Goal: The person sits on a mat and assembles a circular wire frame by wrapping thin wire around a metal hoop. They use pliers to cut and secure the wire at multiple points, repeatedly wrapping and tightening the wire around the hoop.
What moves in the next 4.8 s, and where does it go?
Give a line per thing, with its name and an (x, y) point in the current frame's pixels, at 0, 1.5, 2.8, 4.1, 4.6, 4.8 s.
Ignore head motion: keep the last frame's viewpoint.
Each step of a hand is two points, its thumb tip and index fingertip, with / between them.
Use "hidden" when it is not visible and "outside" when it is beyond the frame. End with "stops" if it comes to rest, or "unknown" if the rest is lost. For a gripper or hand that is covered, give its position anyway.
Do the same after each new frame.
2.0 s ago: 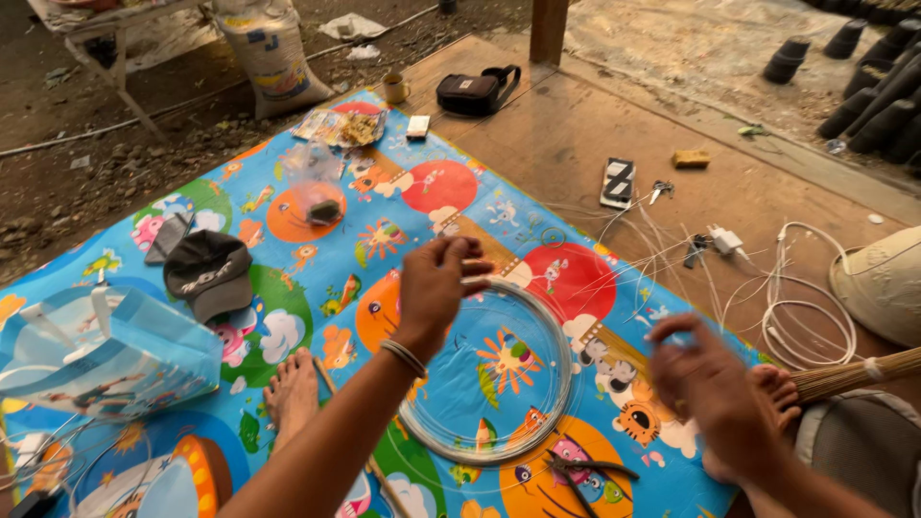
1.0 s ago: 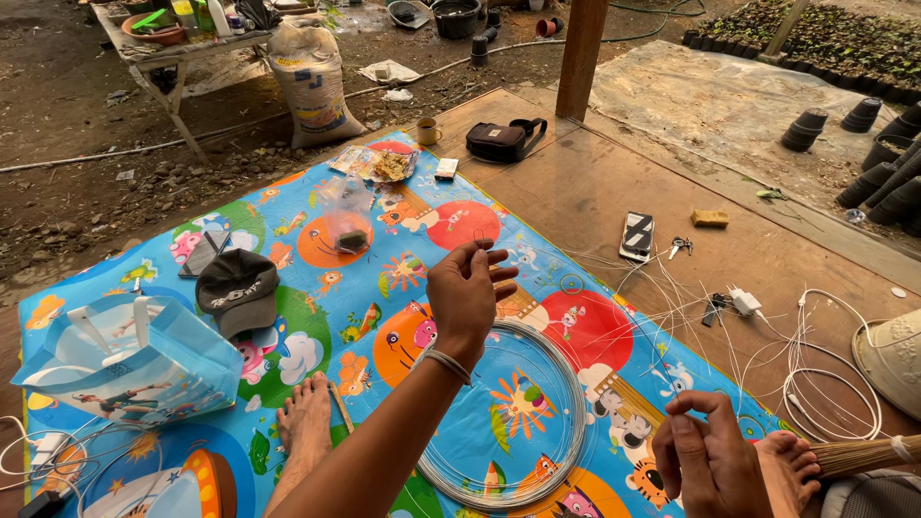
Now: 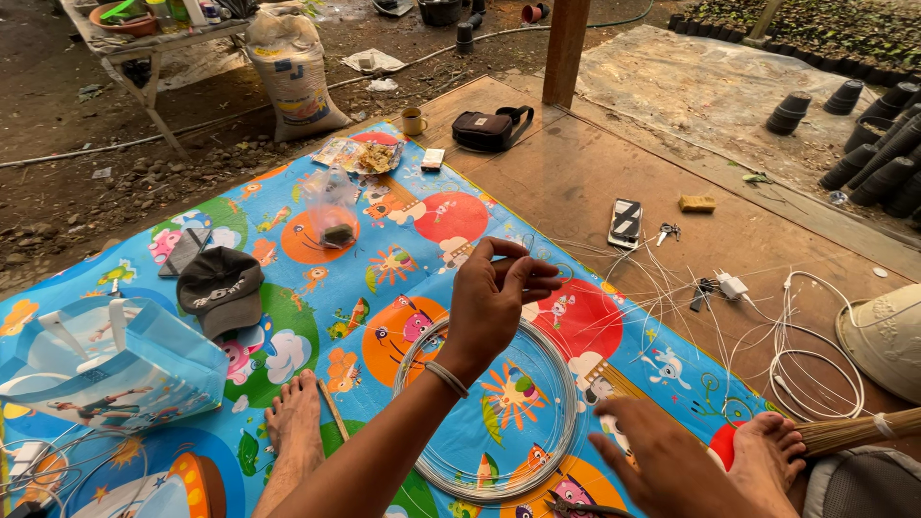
thin silver wire loop: (530, 259) (600, 292) (582, 308) (599, 329) (601, 328) (613, 325)
left hand: (527, 255)/(525, 256) (587, 296)/(590, 300) (566, 332)/(568, 325) (591, 327)/(586, 329) (591, 339)/(588, 327) (602, 352)/(597, 342)
right hand: (600, 434)/(600, 412) (632, 276)/(620, 287) (597, 310)/(592, 303) (603, 334)/(594, 330) (612, 339)/(607, 335) (624, 336)/(624, 328)

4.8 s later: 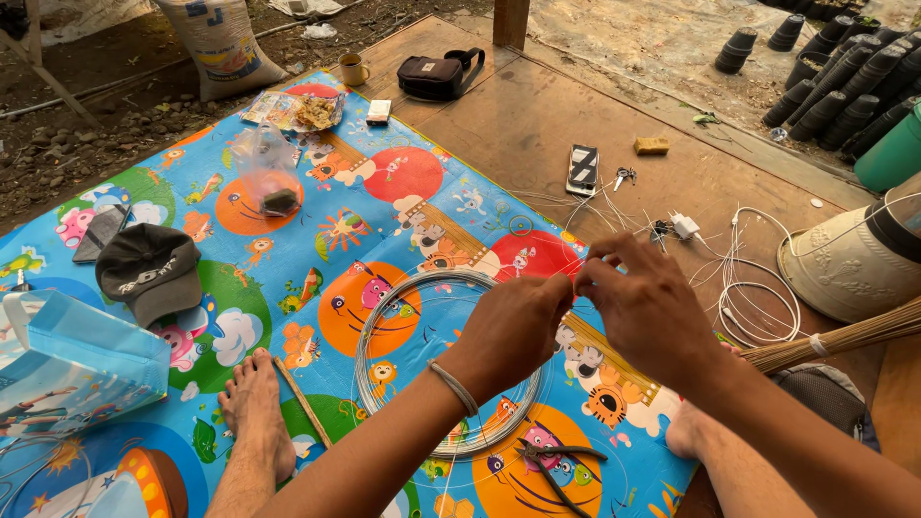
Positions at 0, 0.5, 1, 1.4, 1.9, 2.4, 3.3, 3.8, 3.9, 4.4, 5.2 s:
thin silver wire loop: (573, 282) (574, 298) (573, 298) (571, 310) (582, 312) (576, 306) (572, 323) (576, 328) (576, 332) (566, 321) (571, 315)
left hand: (563, 311)/(557, 302) (571, 300)/(568, 297) (563, 297)/(564, 301) (568, 313)/(562, 316) (570, 322)/(566, 319) (572, 312)/(561, 312) (574, 322)/(569, 337) (558, 342)/(560, 332) (555, 350)/(562, 336) (556, 327)/(552, 326) (547, 341)/(550, 322)
right hand: (585, 292)/(584, 285) (583, 311)/(570, 317) (601, 307)/(603, 284) (582, 318)/(582, 307) (594, 303)/(589, 312) (584, 317)/(585, 300) (583, 338)/(580, 320) (582, 345)/(584, 339) (585, 348)/(587, 349) (586, 319)/(573, 328) (574, 330)/(573, 321)

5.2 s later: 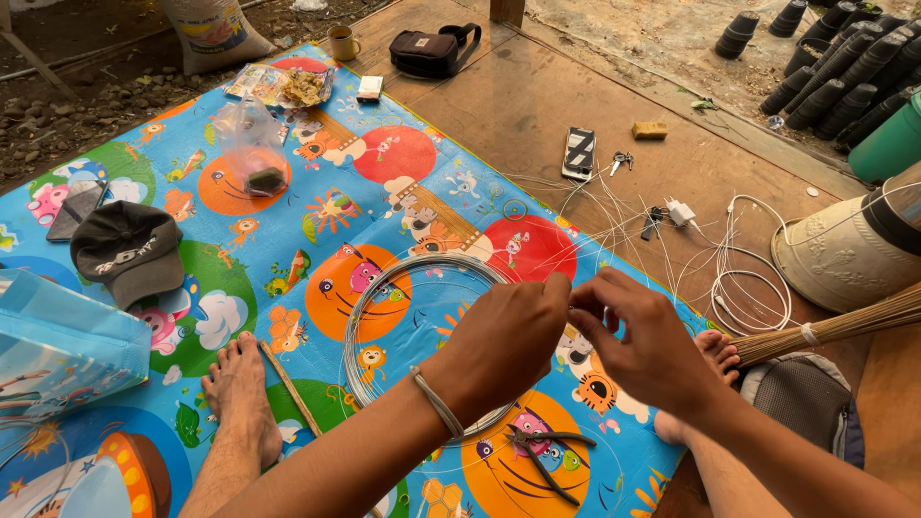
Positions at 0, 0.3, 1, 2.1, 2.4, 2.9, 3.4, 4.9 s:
black-handled cutting pliers: (538, 446) (538, 446) (538, 446) (538, 446) (538, 446) (538, 446) (535, 453) (511, 332)
thin silver wire loop: (568, 304) (565, 307) (574, 304) (556, 321) (532, 354) (459, 307) (465, 311) (472, 317)
left hand: (544, 331)/(547, 311) (549, 318)/(550, 308) (549, 340)/(554, 314) (539, 349)/(551, 343) (507, 386)/(508, 402) (456, 318)/(471, 342) (458, 317)/(471, 346) (471, 329)/(475, 346)
right hand: (571, 320)/(570, 310) (572, 322)/(565, 309) (583, 318)/(581, 313) (576, 324)/(569, 316) (562, 340)/(551, 336) (548, 449)/(565, 421) (563, 489)/(576, 416) (540, 359)/(577, 319)

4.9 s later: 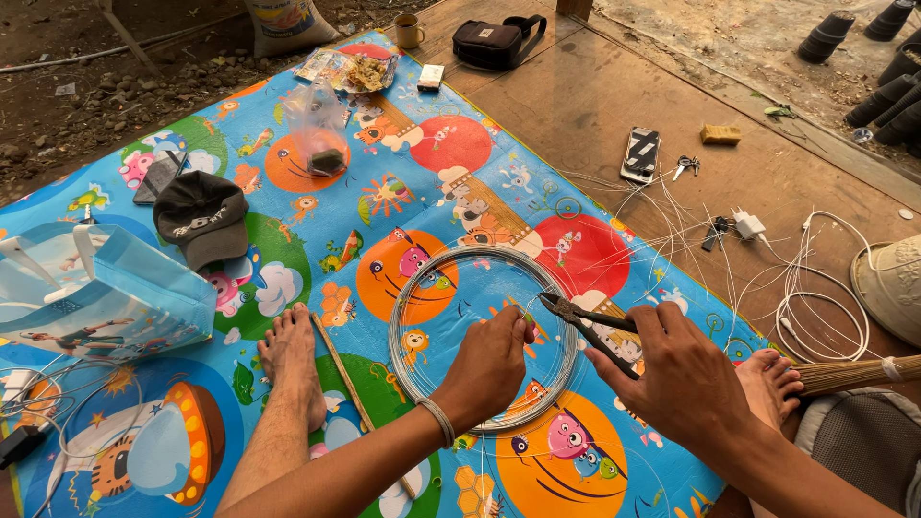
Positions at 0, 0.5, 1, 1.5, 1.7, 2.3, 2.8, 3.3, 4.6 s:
black-handled cutting pliers: (587, 324) (585, 325) (584, 323) (586, 325) (587, 326) (586, 327) (634, 311) (642, 411) hidden
thin silver wire loop: (525, 309) (527, 310) (527, 311) (529, 313) (529, 314) (528, 315) (518, 307) (538, 295) hidden
left hand: (524, 321)/(526, 338) (528, 322)/(528, 338) (526, 327)/(522, 341) (526, 336)/(522, 340) (526, 333)/(525, 339) (526, 333)/(523, 340) (516, 305)/(533, 315) (530, 299)/(538, 299) (590, 162)/(605, 167)
right hand: (593, 358)/(636, 320) (593, 358)/(629, 321) (594, 358)/(631, 321) (597, 358)/(633, 323) (599, 359)/(632, 323) (597, 358)/(632, 335) (628, 330)/(648, 330) (621, 328)/(624, 336) (631, 244)/(618, 273)

